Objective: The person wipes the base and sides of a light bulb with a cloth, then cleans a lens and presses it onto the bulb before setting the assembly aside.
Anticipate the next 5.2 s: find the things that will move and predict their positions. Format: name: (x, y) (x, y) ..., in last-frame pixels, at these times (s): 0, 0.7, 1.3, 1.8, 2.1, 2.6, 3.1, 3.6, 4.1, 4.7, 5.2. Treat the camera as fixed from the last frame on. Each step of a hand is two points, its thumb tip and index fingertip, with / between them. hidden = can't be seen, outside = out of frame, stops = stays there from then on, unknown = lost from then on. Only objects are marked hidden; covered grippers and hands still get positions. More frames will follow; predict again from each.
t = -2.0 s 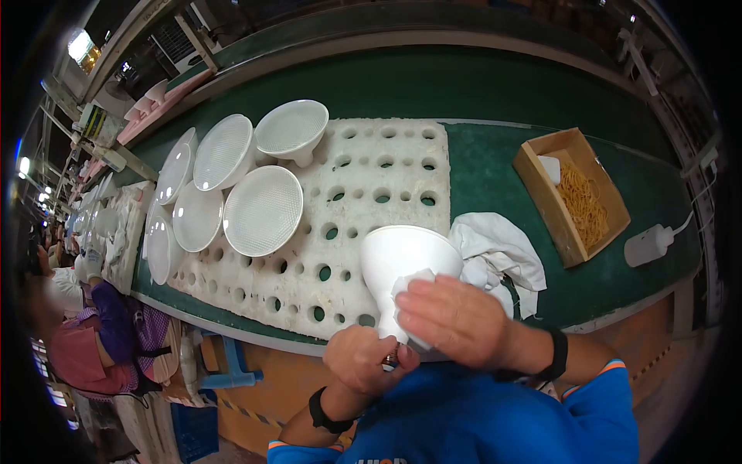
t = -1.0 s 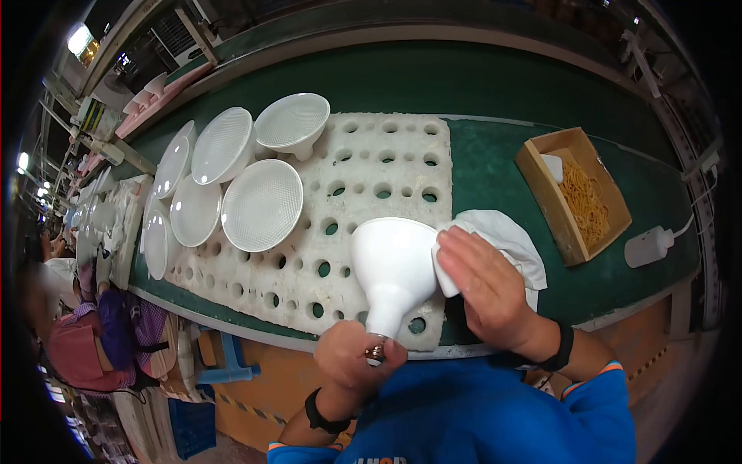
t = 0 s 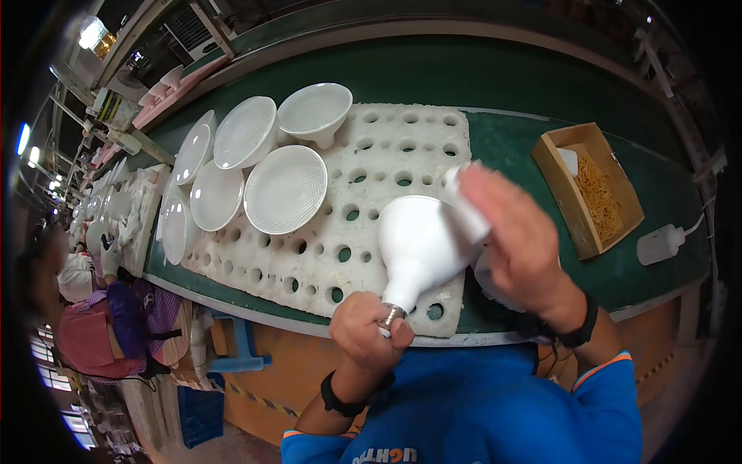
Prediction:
white reflector light bulb: (420, 246) (442, 251) (435, 242) (425, 235) (426, 240) (429, 250) (445, 219) (415, 258) (415, 208) (406, 249) (425, 211)
white sponge block: (465, 204) (485, 194) (591, 151) (599, 184) stops
white cloth: (489, 276) (489, 276) (489, 276) (505, 250) (429, 228) (474, 233) (400, 252) (471, 247) (379, 263) (465, 239) (375, 279)
left hand: (404, 315)/(382, 307) (419, 320)/(404, 320) (390, 302)/(370, 292) (373, 284)/(353, 272) (391, 290)/(368, 280) (395, 304)/(373, 296) (429, 304)/(407, 306) (344, 298)/(342, 292) (398, 305)/(387, 300) (335, 296)/(330, 290) (405, 301)/(383, 281)
right hand: (481, 230)/(462, 198) (497, 206)/(482, 179) (605, 165)/(594, 139) (519, 266)/(497, 243) (462, 268)/(442, 251) (475, 208)/(456, 189) (419, 307)/(406, 295) (465, 236)/(449, 218) (416, 311)/(392, 293) (460, 234)/(442, 206) (405, 289)/(384, 266)

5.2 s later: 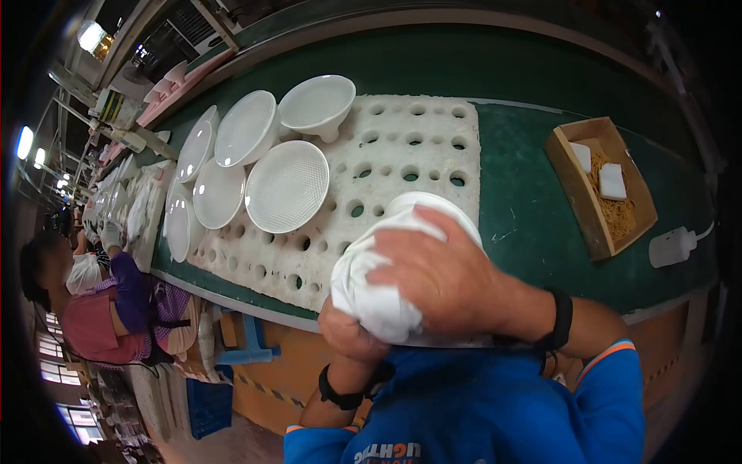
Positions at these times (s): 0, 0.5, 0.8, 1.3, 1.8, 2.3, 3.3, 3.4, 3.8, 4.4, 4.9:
white reflector light bulb: (429, 211) (409, 255) (435, 261) (403, 267) (406, 262) (410, 268) (414, 262) (422, 258) (442, 247) stops
white cloth: (373, 284) (473, 247) (516, 180) (440, 222) (477, 186) stops
left hand: (406, 305)/(384, 283) (343, 307)/(335, 295) (396, 327)/(377, 318) (334, 295)/(330, 291) (330, 269)/(344, 277) (329, 272)/(341, 279) (336, 258)/(344, 268) (342, 252)/(345, 261) (358, 226)/(358, 245) (365, 231)/(361, 247) (363, 233)/(357, 249)
right hand: (406, 293)/(383, 271) (465, 236)/(444, 208) (527, 194)/(518, 152) (427, 214)/(425, 205) (439, 336)/(419, 239) (446, 319)/(427, 216) (450, 238)/(430, 218) (462, 232)/(439, 210) (489, 279)/(467, 221) (494, 263)/(470, 216) (490, 274)/(468, 225)

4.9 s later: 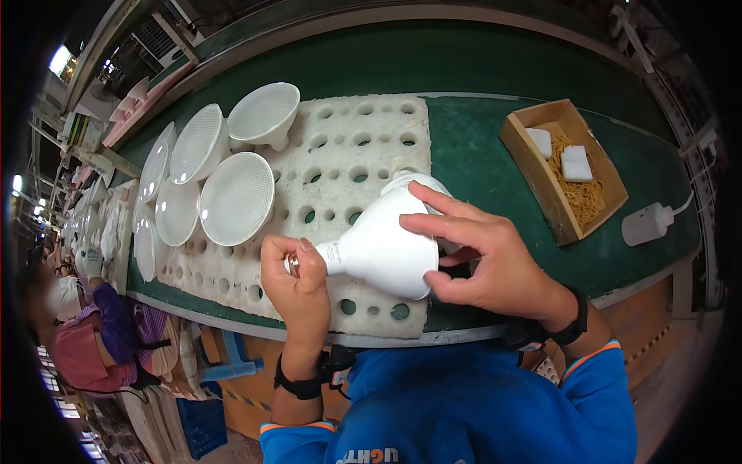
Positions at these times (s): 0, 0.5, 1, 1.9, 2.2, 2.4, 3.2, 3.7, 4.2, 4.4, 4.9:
white reflector light bulb: (386, 248) (360, 232) (351, 228) (363, 231) (351, 244) (355, 244) (368, 302) (348, 284) (360, 287) (336, 293) (335, 254)
white cloth: (415, 182) (437, 224) (416, 243) (479, 247) (377, 229) (445, 289) (436, 267) stops
left hand: (307, 240)/(304, 255) (279, 229)/(283, 243) (276, 221)/(279, 234) (279, 223)/(282, 234) (281, 225)/(291, 242) (266, 240)/(281, 246) (334, 257)/(366, 250) (327, 257)/(355, 240) (330, 238)/(357, 224) (326, 246)/(353, 236) (257, 257)/(269, 247)
right hand: (437, 271)/(408, 223) (463, 241)/(431, 194) (423, 260)/(394, 223) (508, 253)/(484, 245) (412, 265)/(388, 248) (430, 334)/(412, 328) (375, 406)/(303, 366) (352, 407)/(298, 380) (323, 253)/(309, 210) (345, 228)/(322, 227) (390, 241)/(372, 187)

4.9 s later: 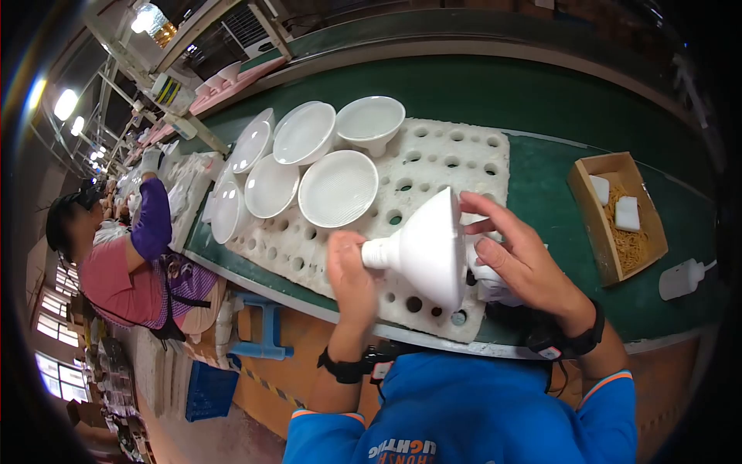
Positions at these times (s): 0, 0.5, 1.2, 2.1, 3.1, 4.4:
white reflector light bulb: (427, 248) (444, 230) (459, 227) (474, 228) (456, 128) (442, 53)
left hand: (352, 240)/(362, 234) (432, 254)/(411, 229) (424, 277)/(405, 246) (401, 235)/(428, 221) (380, 263)/(386, 252) (383, 297)/(380, 287)
right hand: (480, 240)/(468, 199) (491, 244)/(481, 209) (510, 251)/(504, 221) (514, 256)/(509, 229) (492, 91)/(489, 82) (482, 300)/(458, 272)

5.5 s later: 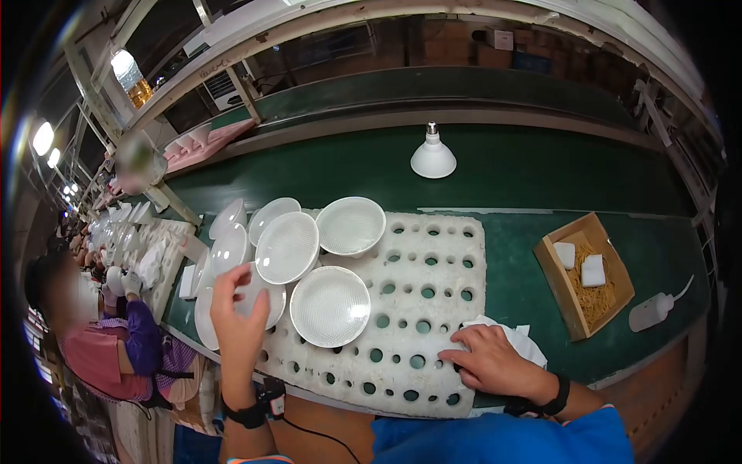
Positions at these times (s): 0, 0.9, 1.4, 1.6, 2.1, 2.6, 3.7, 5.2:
white reflector light bulb: (288, 247) (465, 353) (481, 317) (471, 310) (431, 328) (430, 330) (432, 345) (426, 348)
left hand: (263, 292)/(247, 269) (467, 391)/(497, 344) (432, 340)/(419, 298) (421, 328)/(437, 323) (379, 320)/(393, 327) (376, 321)/(388, 332) (377, 338)/(383, 340) (373, 344)/(380, 342)
right hand: (466, 371)/(446, 356) (505, 370)/(473, 303) (510, 293)/(472, 296) (499, 288)/(459, 299) (465, 349)/(461, 313) (465, 354)/(446, 297) (471, 336)/(443, 303) (470, 366)/(449, 309)

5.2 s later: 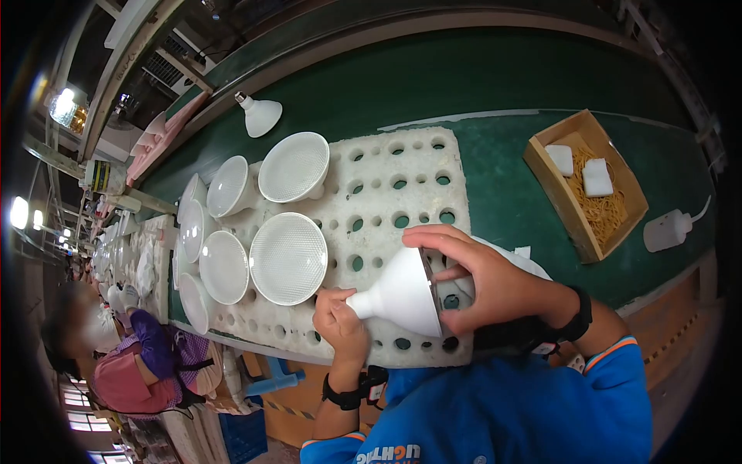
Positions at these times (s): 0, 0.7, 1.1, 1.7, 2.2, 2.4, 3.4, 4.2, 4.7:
white reflector light bulb: (402, 292) (398, 285) (405, 295) (413, 307) (395, 287) (397, 291) (397, 307) (398, 304) (391, 304)
left hand: (336, 299)/(349, 292) (330, 285)/(349, 286) (334, 297)/(350, 292) (344, 322)/(349, 304) (324, 292)/(334, 287) (326, 296)/(334, 288) (323, 302)/(339, 300) (321, 297)/(340, 293) (322, 296)/(339, 293)
right hand: (447, 317)/(409, 245) (441, 324)/(400, 236) (441, 303)/(408, 256) (442, 285)/(411, 257) (440, 321)/(397, 237) (438, 312)/(397, 247) (439, 334)/(395, 267) (441, 333)/(398, 268) (431, 334)/(390, 268)

